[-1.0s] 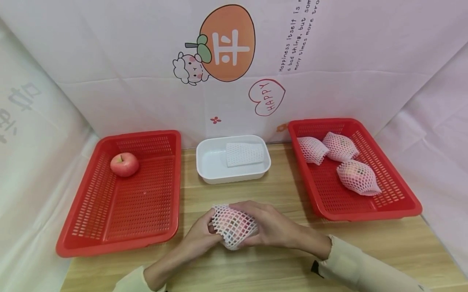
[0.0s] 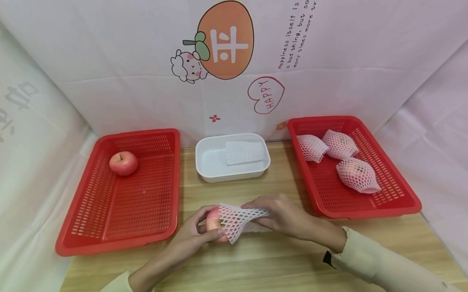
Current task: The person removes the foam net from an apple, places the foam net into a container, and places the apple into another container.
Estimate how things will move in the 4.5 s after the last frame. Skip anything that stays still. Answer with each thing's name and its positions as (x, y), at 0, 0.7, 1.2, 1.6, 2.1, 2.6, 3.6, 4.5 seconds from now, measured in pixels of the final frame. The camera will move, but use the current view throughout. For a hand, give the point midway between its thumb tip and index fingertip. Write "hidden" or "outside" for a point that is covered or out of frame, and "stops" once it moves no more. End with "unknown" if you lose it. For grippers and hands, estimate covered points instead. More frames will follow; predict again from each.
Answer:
red apple: (223, 224) (219, 225) (213, 226) (200, 214) (174, 178) (150, 151) (160, 152) (163, 155)
white foam net: (241, 221) (251, 203) (251, 171) (249, 156) (243, 151) (242, 153) (243, 161) (245, 161)
left hand: (228, 219) (225, 221) (218, 221) (205, 209) (179, 171) (154, 144) (166, 146) (167, 150)
right hand: (252, 215) (262, 198) (260, 166) (259, 150) (250, 144) (247, 145) (246, 158) (254, 151)

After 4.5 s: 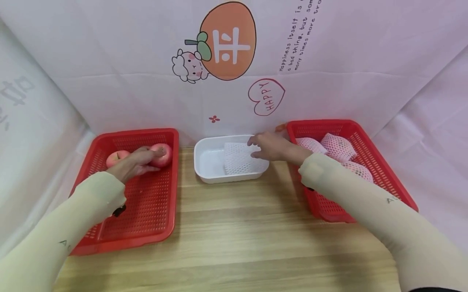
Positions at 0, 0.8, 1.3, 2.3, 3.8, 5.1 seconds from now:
left hand: (165, 150) (163, 151) (159, 149) (153, 142) (177, 147) (185, 159)
right hand: (254, 153) (267, 145) (275, 141) (314, 140) (352, 171) unknown

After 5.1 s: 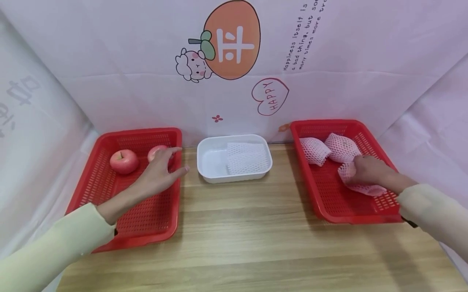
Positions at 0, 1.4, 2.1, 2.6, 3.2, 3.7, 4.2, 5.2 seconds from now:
red apple: hidden (296, 159) (264, 183) (252, 201) (244, 212) (242, 215) (244, 216) (247, 215)
white foam net: hidden (293, 160) (261, 184) (249, 202) (240, 214) (239, 217) (241, 217) (244, 215)
left hand: (188, 159) (200, 167) (213, 185) (218, 196) (221, 207) (225, 213) (229, 220) (228, 215)

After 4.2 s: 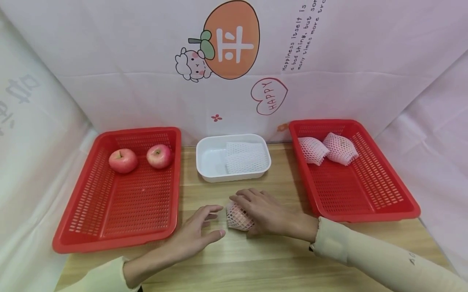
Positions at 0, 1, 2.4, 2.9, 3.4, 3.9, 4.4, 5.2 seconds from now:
red apple: (243, 215) (245, 214) (243, 214) (240, 215) (237, 217) (232, 218) (227, 217) (217, 214)
left hand: (228, 219) (227, 214) (231, 213) (233, 213) (231, 213) (229, 215) (227, 214) (220, 208)

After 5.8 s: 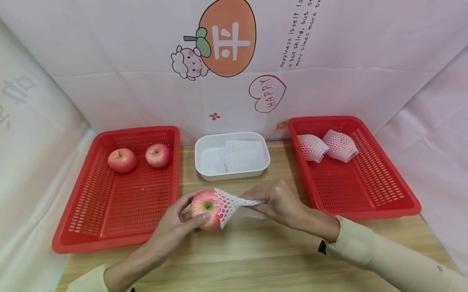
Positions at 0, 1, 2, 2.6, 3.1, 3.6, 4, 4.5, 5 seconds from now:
red apple: (208, 209) (185, 194) (154, 175) (153, 176) (157, 175) stops
white foam net: (235, 205) (242, 166) (220, 140) (215, 149) (211, 151) (211, 151) (215, 150) stops
left hand: (214, 204) (188, 186) (158, 166) (159, 168) (166, 168) (166, 171) (161, 174) stops
right hand: (247, 203) (251, 165) (229, 135) (221, 142) (217, 147) (218, 148) (216, 146) (216, 144) (218, 141)

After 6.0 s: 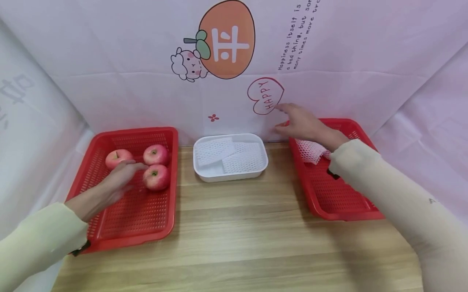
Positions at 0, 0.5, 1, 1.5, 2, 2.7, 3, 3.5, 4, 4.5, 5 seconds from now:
apple wrapped in foam net: (310, 151) (310, 151) (310, 151) (308, 148) (306, 146) (308, 142) (310, 138) (316, 132) (304, 135) (275, 154) (248, 174)
left hand: (148, 164) (150, 165) (149, 166) (148, 166) (148, 167) (148, 168) (148, 167) (147, 164) (151, 159) (160, 158) (182, 171)
right hand: (278, 119) (312, 134) (316, 145) (312, 146) (311, 148) (313, 143) (316, 141) (321, 135) (306, 138) (277, 155) (254, 176)

